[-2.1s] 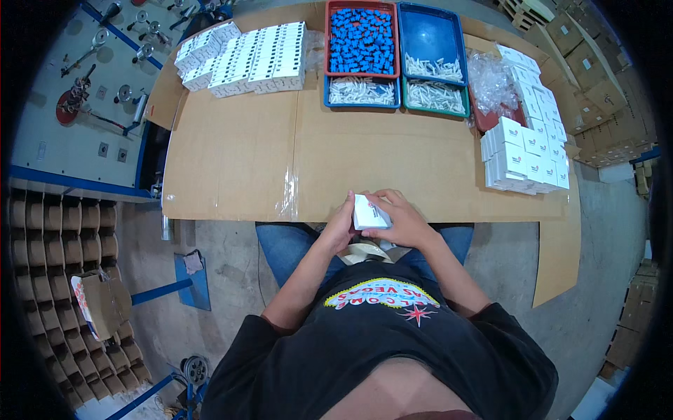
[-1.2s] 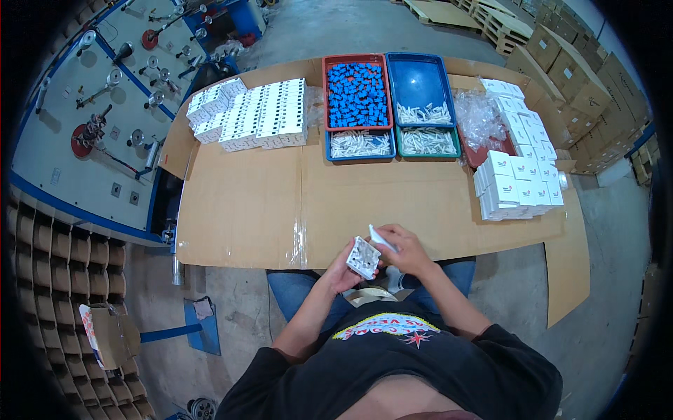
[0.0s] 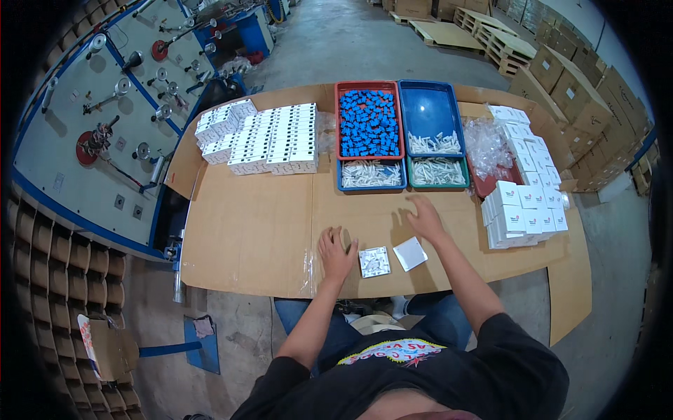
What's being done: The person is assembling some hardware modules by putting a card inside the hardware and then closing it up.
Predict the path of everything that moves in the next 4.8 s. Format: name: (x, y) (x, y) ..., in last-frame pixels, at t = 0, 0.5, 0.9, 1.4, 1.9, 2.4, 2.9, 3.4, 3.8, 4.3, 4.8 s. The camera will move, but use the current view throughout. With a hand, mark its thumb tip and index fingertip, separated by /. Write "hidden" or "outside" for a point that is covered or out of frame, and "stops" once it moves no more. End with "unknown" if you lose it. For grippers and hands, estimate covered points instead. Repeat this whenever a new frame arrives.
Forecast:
small blue connector insert: hidden hidden hidden (352, 121) (369, 171) (381, 206) (374, 244) (367, 254) stops
left hand: (357, 245)/(340, 228) (352, 240)/(339, 228) (352, 241)/(339, 229) (353, 240)/(340, 227) (351, 237)/(339, 225) (350, 236)/(338, 224) (350, 234)/(338, 223) (351, 234)/(340, 222) (350, 234)/(339, 223) (350, 231)/(338, 221) (372, 276)/(358, 250)
right hand: (409, 212)/(408, 197) (376, 104)/(377, 97) (367, 97)/(367, 91) (362, 117)/(353, 117) (379, 169)/(372, 161) (387, 204)/(381, 199) (374, 251)/(375, 240) (368, 259)/(367, 250) (368, 263)/(367, 252) (389, 256)/(398, 243) (414, 256)/(423, 247)

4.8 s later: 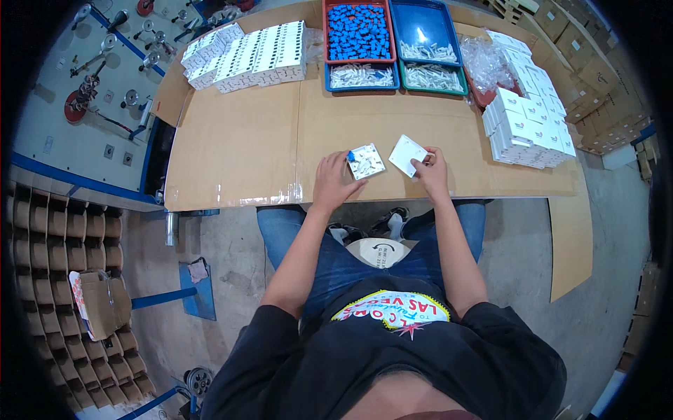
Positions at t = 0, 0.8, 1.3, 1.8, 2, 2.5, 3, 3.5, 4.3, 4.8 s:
white plastic module housing: (366, 162) (359, 197) (365, 198) (373, 203) (376, 203) (381, 203) (382, 206) (382, 207) (382, 205) (378, 211)
white square cover with logo: (408, 155) (407, 167) (392, 197) (373, 199) (376, 199) (382, 199) (381, 202) (381, 203) (383, 201) (376, 206)
small blue connector insert: (350, 156) (368, 179) (369, 176) hidden hidden hidden hidden hidden hidden hidden
left hand: (362, 180)/(346, 151) (335, 181)/(362, 169) (348, 186)/(364, 166) (352, 184)/(377, 180) (353, 182)/(383, 180) (362, 182)/(392, 181) (362, 182)/(391, 182) (364, 185)/(392, 184) (360, 190)/(390, 189) (348, 188)/(391, 189)
right hand: (409, 160)/(418, 152) (421, 152)/(397, 144) (397, 163)/(389, 174) (382, 205)/(384, 165) (386, 224)/(372, 186) (386, 222)/(378, 190) (388, 228)/(376, 199) (387, 229)/(375, 200) (387, 225)/(381, 192) (385, 233)/(371, 186)

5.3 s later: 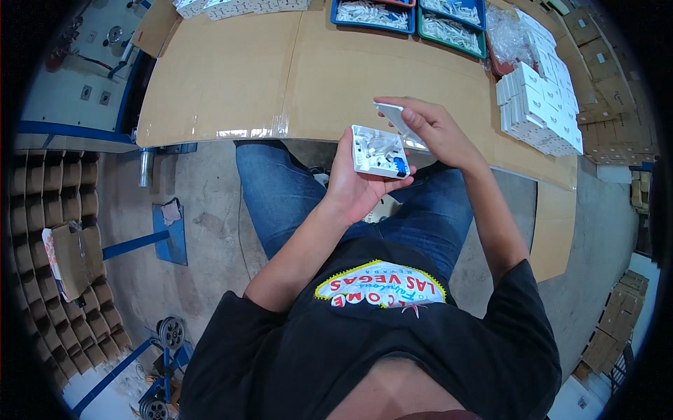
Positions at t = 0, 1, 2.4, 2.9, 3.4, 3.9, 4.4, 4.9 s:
white plastic module housing: (380, 152) (385, 156) (376, 165) (369, 158) (368, 156) (376, 153) (384, 135) (381, 154)
white square cover with logo: (400, 122) (388, 131) (378, 160) (372, 156) (370, 163) (378, 161) (382, 144) (380, 165)
left hand: (347, 128)/(398, 137) (357, 128)/(396, 130) (355, 136)/(391, 144) (359, 133)/(387, 139) (366, 152)/(369, 139) (380, 157)/(382, 139) (354, 139)/(346, 112) (374, 164)/(373, 135)
right hand: (402, 111)/(380, 102) (383, 134)/(370, 122) (376, 167)/(367, 139) (376, 160)/(367, 129) (388, 161)/(386, 141) (393, 152)/(393, 133) (392, 152)/(402, 126) (386, 171)/(390, 139)

